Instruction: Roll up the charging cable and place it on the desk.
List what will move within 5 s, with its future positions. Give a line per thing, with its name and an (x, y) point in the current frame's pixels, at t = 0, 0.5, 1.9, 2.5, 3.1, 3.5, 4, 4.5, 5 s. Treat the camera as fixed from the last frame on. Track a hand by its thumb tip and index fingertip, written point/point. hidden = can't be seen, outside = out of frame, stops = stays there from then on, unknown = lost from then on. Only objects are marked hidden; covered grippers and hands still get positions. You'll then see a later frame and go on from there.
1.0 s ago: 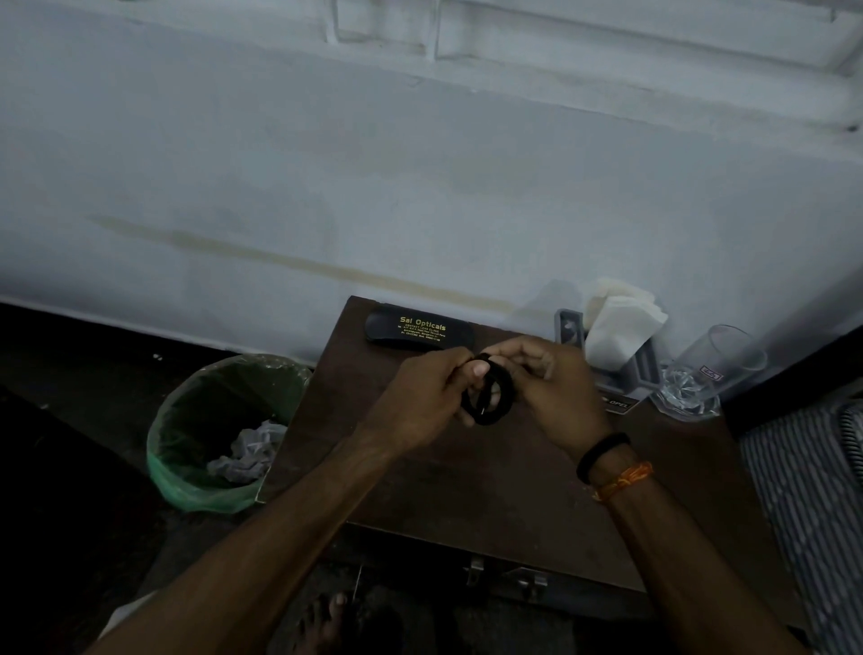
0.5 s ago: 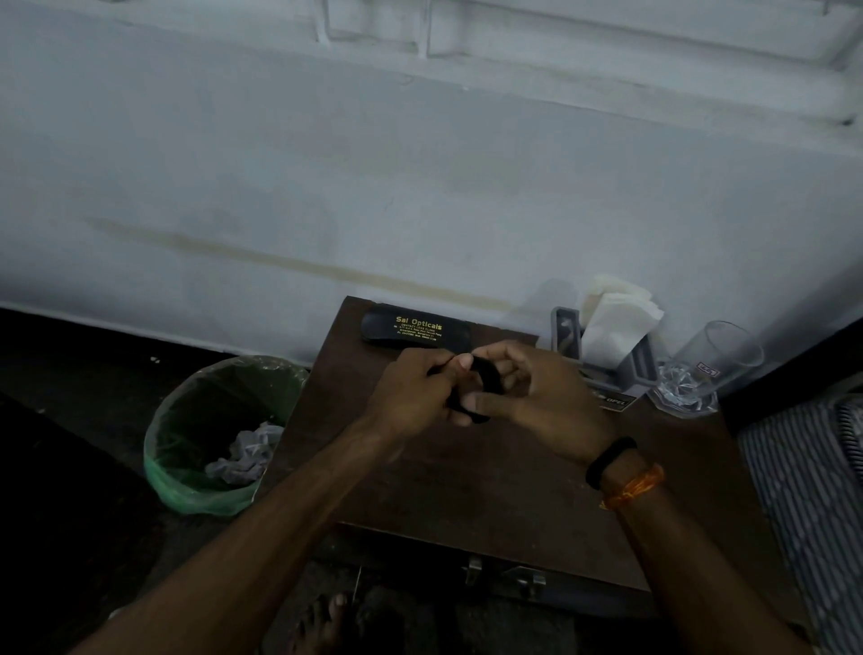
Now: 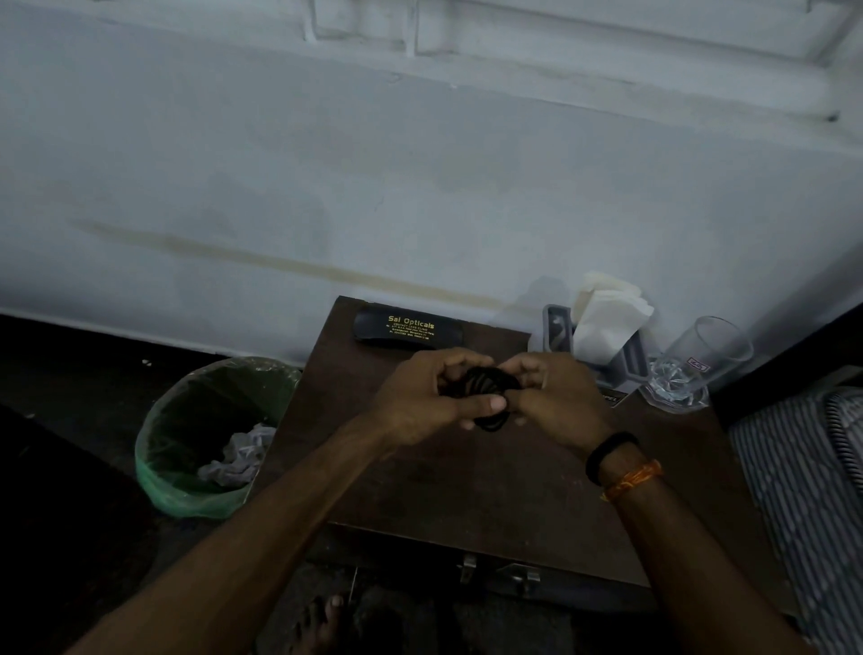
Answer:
coiled black charging cable: (485, 393) (488, 411) (500, 376) (499, 382) (493, 385) (490, 388) (476, 391) stops
left hand: (502, 400)/(495, 364) (478, 387)/(472, 375) (509, 387)/(488, 364) (505, 385)/(494, 357) (485, 383)/(477, 364) (480, 388)/(498, 371) (472, 380)/(485, 364) (464, 367)/(486, 370) (462, 359)/(481, 361)
right hand: (495, 397)/(492, 384) (495, 407)/(498, 407) (521, 385)/(524, 361) (511, 386)/(507, 396) (513, 375)/(512, 375) (514, 372)/(510, 360) (494, 380)/(496, 369) (512, 380)/(492, 373) (508, 378)/(502, 367)

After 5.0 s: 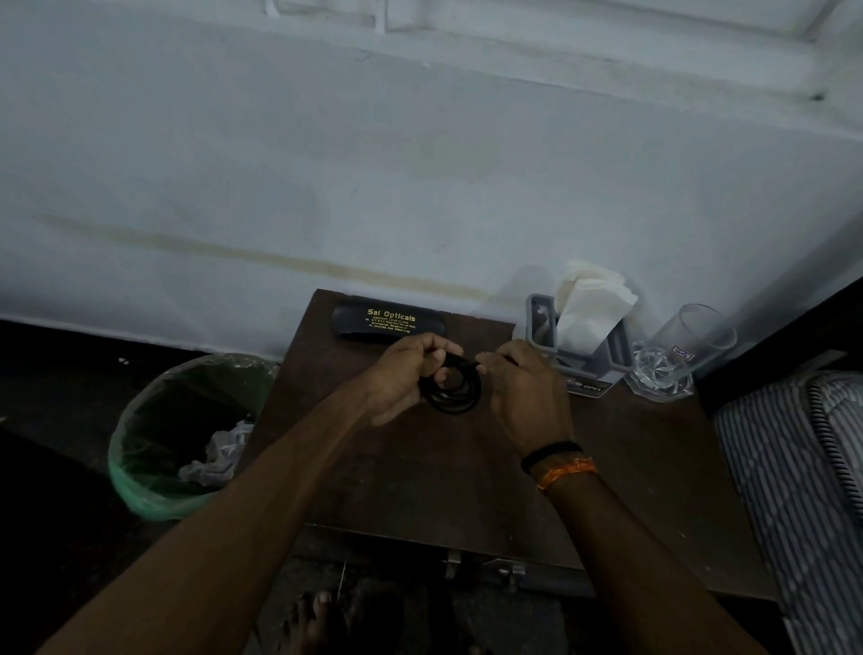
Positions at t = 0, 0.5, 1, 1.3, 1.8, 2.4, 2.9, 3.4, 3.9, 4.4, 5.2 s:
coiled black charging cable: (452, 385) (457, 381) (465, 382) (465, 371) (469, 375) (469, 377) (466, 371) (468, 383) (477, 369) (480, 345) (481, 341)
left hand: (443, 353)/(463, 354) (455, 345)/(469, 356) (467, 350)/(475, 355) (470, 353)/(481, 347) (463, 385)/(469, 351) (451, 403)/(465, 359) (461, 363)/(466, 348) (454, 377)/(444, 375) (462, 379)/(469, 372) (459, 400)/(469, 351) (461, 416)/(466, 371)
right hand: (490, 371)/(484, 360) (491, 376)/(472, 363) (472, 369)/(464, 370) (480, 364)/(467, 361) (473, 367)/(468, 366) (480, 373)/(465, 369) (478, 366)/(473, 356) (479, 389)/(483, 364) (497, 372)/(496, 377) (489, 378)/(486, 355) (523, 416)/(525, 412)

